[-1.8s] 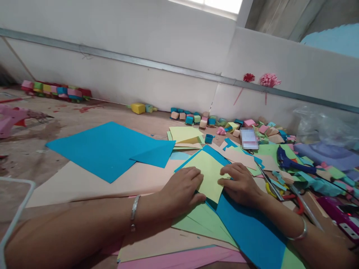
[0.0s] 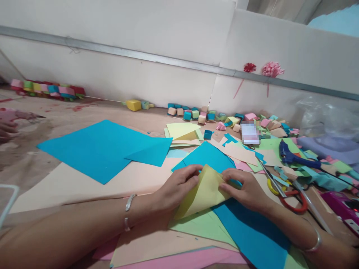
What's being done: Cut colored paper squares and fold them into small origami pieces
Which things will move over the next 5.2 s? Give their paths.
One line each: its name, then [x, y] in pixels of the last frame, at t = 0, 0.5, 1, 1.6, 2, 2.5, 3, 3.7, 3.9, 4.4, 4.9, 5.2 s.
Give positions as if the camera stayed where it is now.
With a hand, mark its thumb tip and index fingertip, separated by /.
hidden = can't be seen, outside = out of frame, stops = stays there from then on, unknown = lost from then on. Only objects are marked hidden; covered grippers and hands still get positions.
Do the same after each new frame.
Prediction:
yellow paper square: [204, 194] [203, 202] [202, 208] [201, 210] [204, 202] [203, 195] [202, 188] [206, 197] [202, 201] [214, 169] [219, 160] [218, 162]
left hand: [202, 177]/[207, 174] [202, 183]/[196, 191] [203, 185]/[203, 189] [203, 182]/[193, 193] [201, 176]/[193, 188] [199, 172]/[193, 183] [196, 168]/[192, 178] [201, 175]/[196, 186] [201, 176]/[197, 186] [200, 178]/[194, 184] [198, 168]/[197, 178] [199, 171]/[194, 181]
right hand: [221, 185]/[226, 188] [219, 189]/[223, 192] [218, 192]/[215, 187] [217, 193]/[215, 190] [223, 185]/[226, 193] [227, 183]/[229, 188] [228, 177]/[232, 182] [226, 171]/[220, 170] [210, 175]/[206, 180] [222, 154]/[221, 156] [233, 148]/[231, 150] [231, 147]/[229, 150]

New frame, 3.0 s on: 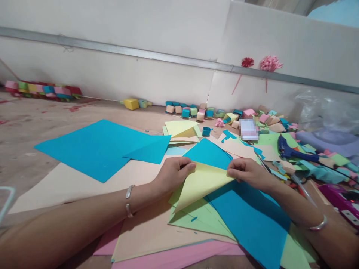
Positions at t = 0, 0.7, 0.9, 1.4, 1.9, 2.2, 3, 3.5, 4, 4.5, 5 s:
yellow paper square: [201, 184] [204, 193] [201, 197] [212, 165] [217, 156] [216, 158] [216, 166] [207, 169] [215, 170] [217, 168] [209, 169]
left hand: [195, 165]/[191, 175] [199, 171]/[195, 182] [200, 172]/[196, 183] [199, 175]/[193, 180] [196, 165]/[196, 175] [197, 167]/[192, 178] [195, 171]/[198, 171] [194, 173]/[198, 175] [196, 175]/[207, 180] [204, 179]/[218, 178] [193, 189]/[194, 188]
right hand: [227, 173]/[230, 178] [224, 167]/[219, 166] [208, 171]/[205, 176] [220, 150]/[219, 152] [231, 144]/[229, 146] [229, 143]/[227, 146] [223, 151]/[225, 156] [214, 157]/[215, 161] stops

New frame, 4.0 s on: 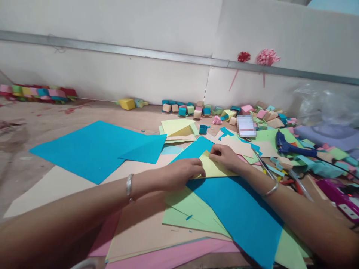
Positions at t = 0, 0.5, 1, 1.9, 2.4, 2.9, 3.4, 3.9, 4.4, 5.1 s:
yellow paper square: [211, 168] [213, 166] [206, 167] [214, 169] [213, 168] [218, 168] [218, 167] [217, 166] [220, 167] [214, 167]
left hand: [192, 174]/[203, 179] [200, 178]/[214, 176] [189, 188]/[191, 187] [210, 174]/[212, 165] [210, 176]/[214, 159] [209, 174]/[214, 159] [210, 174]/[214, 159] [210, 178]/[214, 159] [210, 181]/[218, 166] [207, 184]/[211, 156]
right hand: [211, 156]/[213, 158] [211, 155]/[212, 157] [211, 156]/[213, 158] [210, 155]/[212, 157] [219, 161]/[214, 162] [239, 187]/[224, 174] [243, 185]/[229, 171] [226, 184]/[215, 176] [249, 185]/[240, 180] [240, 181]/[227, 166]

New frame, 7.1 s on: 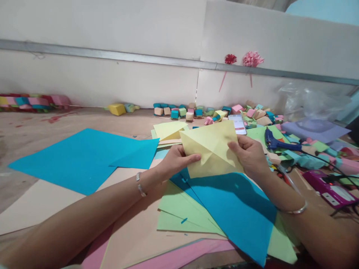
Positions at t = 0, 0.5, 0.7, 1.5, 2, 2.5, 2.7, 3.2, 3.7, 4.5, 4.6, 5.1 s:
yellow paper square: [211, 150] [210, 151] [204, 147] [208, 149] [206, 151] [206, 154] [206, 155] [207, 162] [204, 166] [204, 169] stops
left hand: [203, 157]/[199, 158] [198, 152]/[197, 151] [193, 149]/[194, 146] [193, 149]/[197, 154] [192, 148]/[193, 143] [189, 149]/[191, 148] [189, 149]/[192, 148] [190, 155]/[193, 154] [187, 164]/[193, 167] [197, 164]/[192, 168] [199, 163]/[193, 166] [199, 178]/[198, 165]
right hand: [228, 143]/[223, 140] [221, 151]/[219, 146] [224, 151]/[218, 139] [222, 146]/[221, 145] [220, 148]/[223, 140] [222, 147]/[221, 141] [223, 145]/[222, 144] [224, 153]/[222, 154] [221, 159]/[218, 160] [216, 160]/[212, 157] stops

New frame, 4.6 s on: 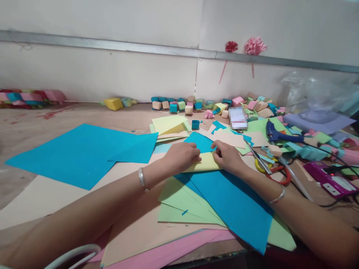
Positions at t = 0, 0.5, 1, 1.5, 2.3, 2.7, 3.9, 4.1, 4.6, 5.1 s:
yellow paper square: [205, 162] [206, 163] [207, 163] [207, 161] [206, 163] [202, 164] [202, 164] [204, 165] [201, 167] [200, 180]
left hand: [199, 157]/[193, 160] [199, 171]/[198, 158] [200, 171]/[204, 160] [201, 173]/[205, 160] [201, 173]/[206, 159] [192, 177]/[203, 160] [185, 182]/[200, 164] [186, 183]/[200, 166] [195, 146]/[195, 148] [204, 149]/[211, 146]
right hand: [217, 154]/[212, 150] [216, 153]/[215, 150] [216, 153]/[214, 151] [217, 177]/[211, 180] [217, 180]/[207, 176] [217, 179]/[205, 176] [232, 176]/[227, 179] [247, 169]/[245, 175] [212, 156]/[208, 158] [214, 159]/[208, 162]

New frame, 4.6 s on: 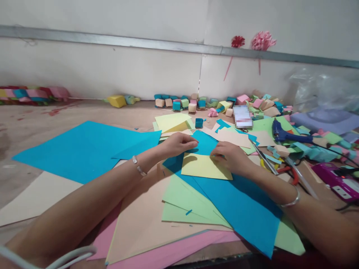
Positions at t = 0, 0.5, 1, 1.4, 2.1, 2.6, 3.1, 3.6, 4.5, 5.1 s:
yellow paper square: [205, 166] [205, 180] [210, 172] [205, 162] [203, 155] [206, 160] [202, 158] [203, 159] [207, 155] [207, 160]
left hand: [200, 145]/[199, 147] [210, 149]/[216, 145] [199, 146]/[201, 139] [190, 146]/[196, 141] [192, 149]/[201, 140] [206, 164]/[202, 167] [196, 160]/[201, 143] [204, 143]/[207, 144] [199, 149]/[199, 149] [197, 153]/[198, 153]
right hand: [216, 156]/[212, 157] [220, 159]/[214, 162] [223, 155]/[215, 151] [217, 159]/[207, 158] [216, 155]/[215, 154] [221, 161]/[215, 164] [218, 157]/[218, 160] [217, 150]/[221, 151] [221, 143]/[222, 141] [223, 144]/[221, 146]

